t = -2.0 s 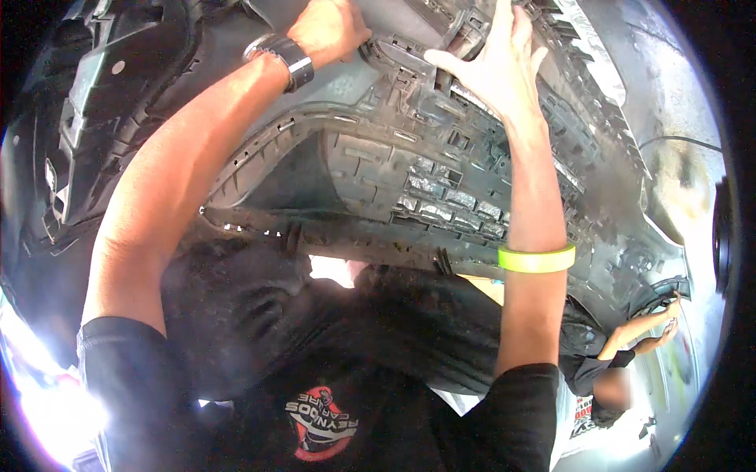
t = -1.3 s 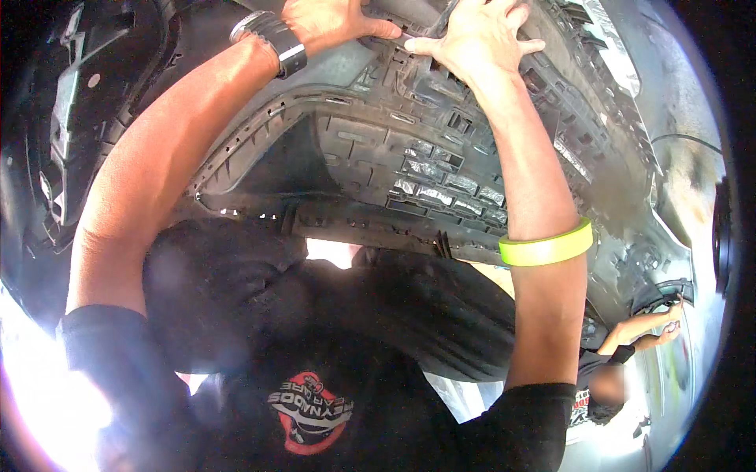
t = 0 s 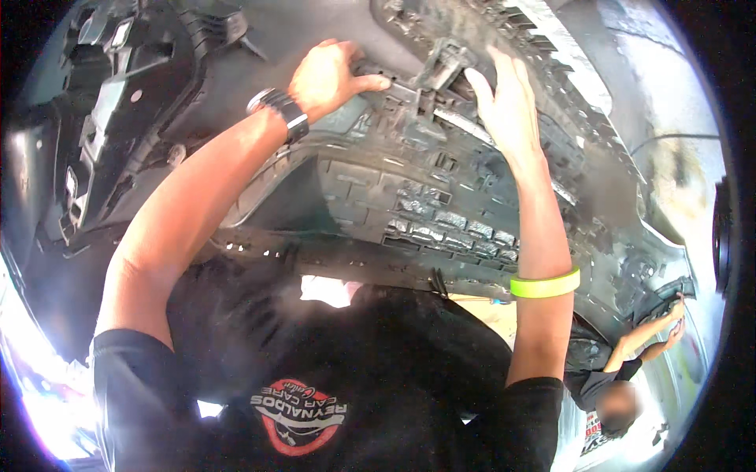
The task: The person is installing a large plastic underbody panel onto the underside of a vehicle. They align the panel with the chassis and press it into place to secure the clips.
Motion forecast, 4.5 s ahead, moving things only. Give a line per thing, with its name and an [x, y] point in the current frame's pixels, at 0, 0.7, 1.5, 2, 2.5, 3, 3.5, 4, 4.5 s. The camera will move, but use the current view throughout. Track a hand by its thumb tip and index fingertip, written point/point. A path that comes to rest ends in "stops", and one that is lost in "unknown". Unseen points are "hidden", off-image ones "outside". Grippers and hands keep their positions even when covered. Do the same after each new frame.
large black plastic grille panel: [490, 165] [501, 169] [503, 167] [500, 160] [505, 159] [500, 160] [497, 163] [484, 152] [498, 166]
left hand: [386, 87]/[357, 58] [382, 89]/[353, 58] [377, 91]/[348, 62] [378, 90]/[353, 62] [406, 70]/[407, 35] [433, 52]/[443, 35] [433, 38]/[433, 29] [439, 36]/[433, 28] [444, 49]/[441, 27]
right hand: [471, 74]/[494, 55] [501, 96]/[514, 104] [482, 65]/[500, 70] [476, 34]/[490, 42] [477, 40]/[485, 64] [479, 37]/[486, 66] [467, 31]/[489, 31] [441, 57]/[491, 14] [433, 80]/[486, 49]

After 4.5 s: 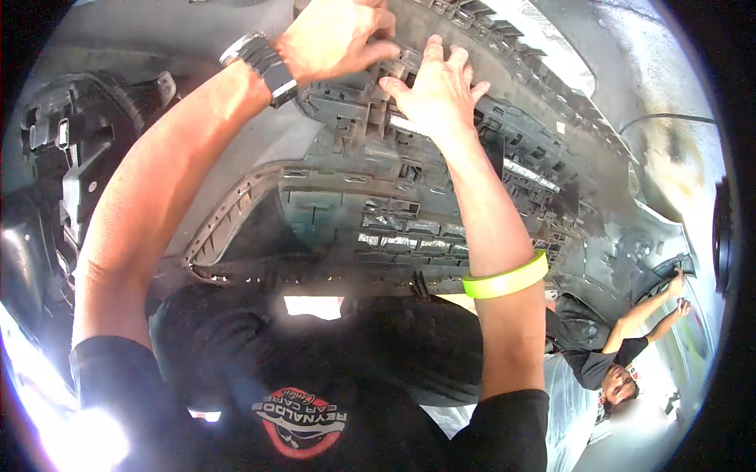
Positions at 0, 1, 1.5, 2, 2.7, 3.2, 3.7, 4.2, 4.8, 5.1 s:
large black plastic grille panel: [463, 171] [455, 168] [462, 162] [456, 176] [436, 173] [438, 167] [441, 160] [437, 155] [453, 172] [459, 168]
left hand: [388, 54]/[383, 29] [372, 66]/[383, 9] [376, 81]/[388, 14] [371, 74]/[388, 7] [313, 90]/[301, 96] [309, 85]/[291, 91] [312, 88]/[293, 101] [307, 89]/[287, 101] [312, 86]/[292, 109] [314, 84]/[295, 106]
right hand: [387, 84]/[443, 41] [417, 2]/outside [406, 11]/[430, 2] [379, 53]/[422, 9] [364, 85]/outside [348, 82]/outside [350, 81]/outside [343, 78]/outside [383, 91]/[431, 77] [359, 57]/outside

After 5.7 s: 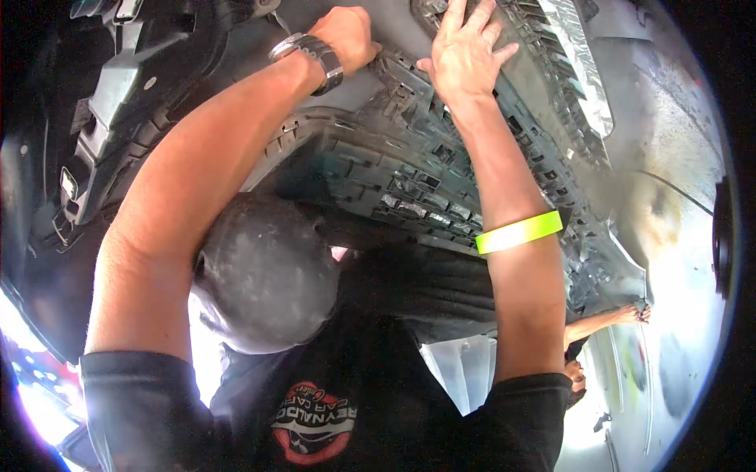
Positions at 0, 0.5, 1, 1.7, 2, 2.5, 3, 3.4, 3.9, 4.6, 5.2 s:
left hand: [376, 46]/[352, 54] [367, 48]/[345, 55] [369, 45]/[349, 56] [373, 41]/[361, 34] [367, 33]/[358, 26] [389, 45]/[364, 22] [381, 43]/[376, 42] [377, 41]/[371, 40] [385, 40]/[375, 25] [385, 47]/[386, 38] [373, 44]/[378, 45]
right hand: [425, 58]/outside [440, 28]/outside [425, 51]/outside [419, 56]/outside [424, 37]/outside [437, 18]/outside [435, 22]/outside [431, 16]/outside [363, 96]/[357, 112] [384, 69]/[361, 73] [367, 73]/[346, 71]

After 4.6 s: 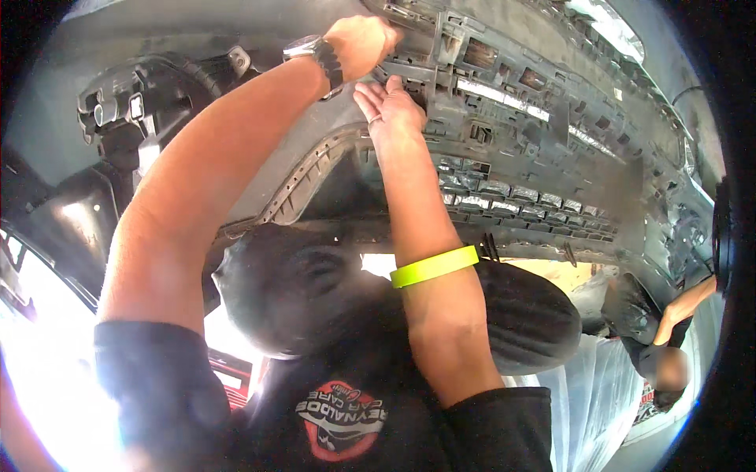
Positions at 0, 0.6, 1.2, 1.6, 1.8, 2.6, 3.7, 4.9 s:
large black plastic grille panel: [520, 136] [519, 137] [519, 131] [518, 126] [518, 125] [530, 132] [534, 148] [567, 152]
left hand: [384, 52]/[381, 43] [373, 53]/[378, 52] [382, 48]/[377, 40] [374, 50]/[373, 42] [370, 49]/[366, 42] [425, 68]/[415, 53] [422, 62]/[415, 29] [564, 111]/[579, 60]
right hand: [396, 72]/[379, 83] [384, 81]/[366, 86] [436, 121]/[429, 128] [476, 121]/[468, 126] [474, 121]/[468, 123] [582, 102]/[585, 107] [600, 194]/[599, 193] [637, 165]/[623, 151]

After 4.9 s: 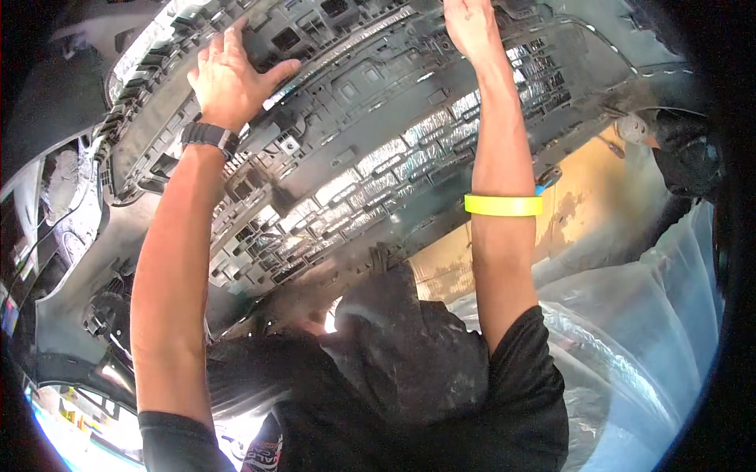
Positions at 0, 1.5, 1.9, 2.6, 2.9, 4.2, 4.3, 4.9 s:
large black plastic grille panel: [360, 85] [320, 93] [319, 95] [310, 111] [313, 113] [308, 112] stops
left hand: [295, 67]/[243, 26] [276, 57]/[245, 43] [272, 53]/[253, 42] [256, 49]/[252, 47] [259, 37]/[264, 38] [220, 70]/[217, 75] stops

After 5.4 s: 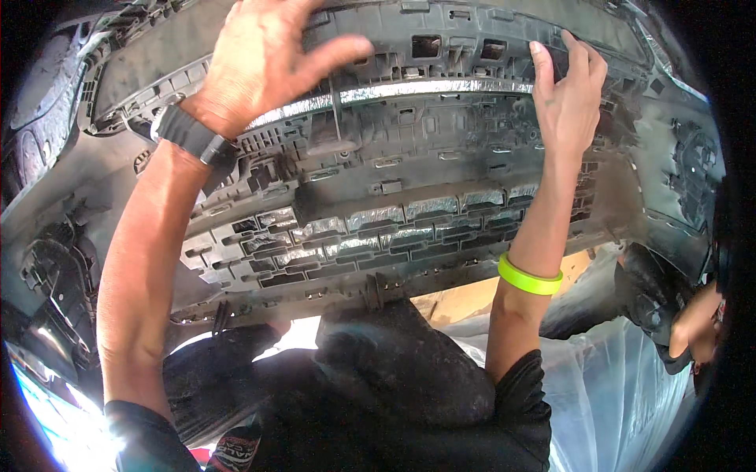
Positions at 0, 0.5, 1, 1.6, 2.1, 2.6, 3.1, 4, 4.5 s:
large black plastic grille panel: [387, 125] [393, 125] [391, 122] [397, 122] [405, 121] [402, 125] [395, 122] stops
left hand: [368, 57]/outside [364, 71]/outside [372, 65]/outside [382, 78]/outside [369, 79]/outside [368, 77]/outside [364, 83]/outside [361, 75]/outside [371, 82]/outside
right hand: [533, 43]/[564, 31] outside [458, 13]/outside [470, 14]/outside [460, 113]/[451, 112] [475, 94]/[469, 88] [469, 95]/[463, 87] [411, 8]/outside [421, 28]/outside

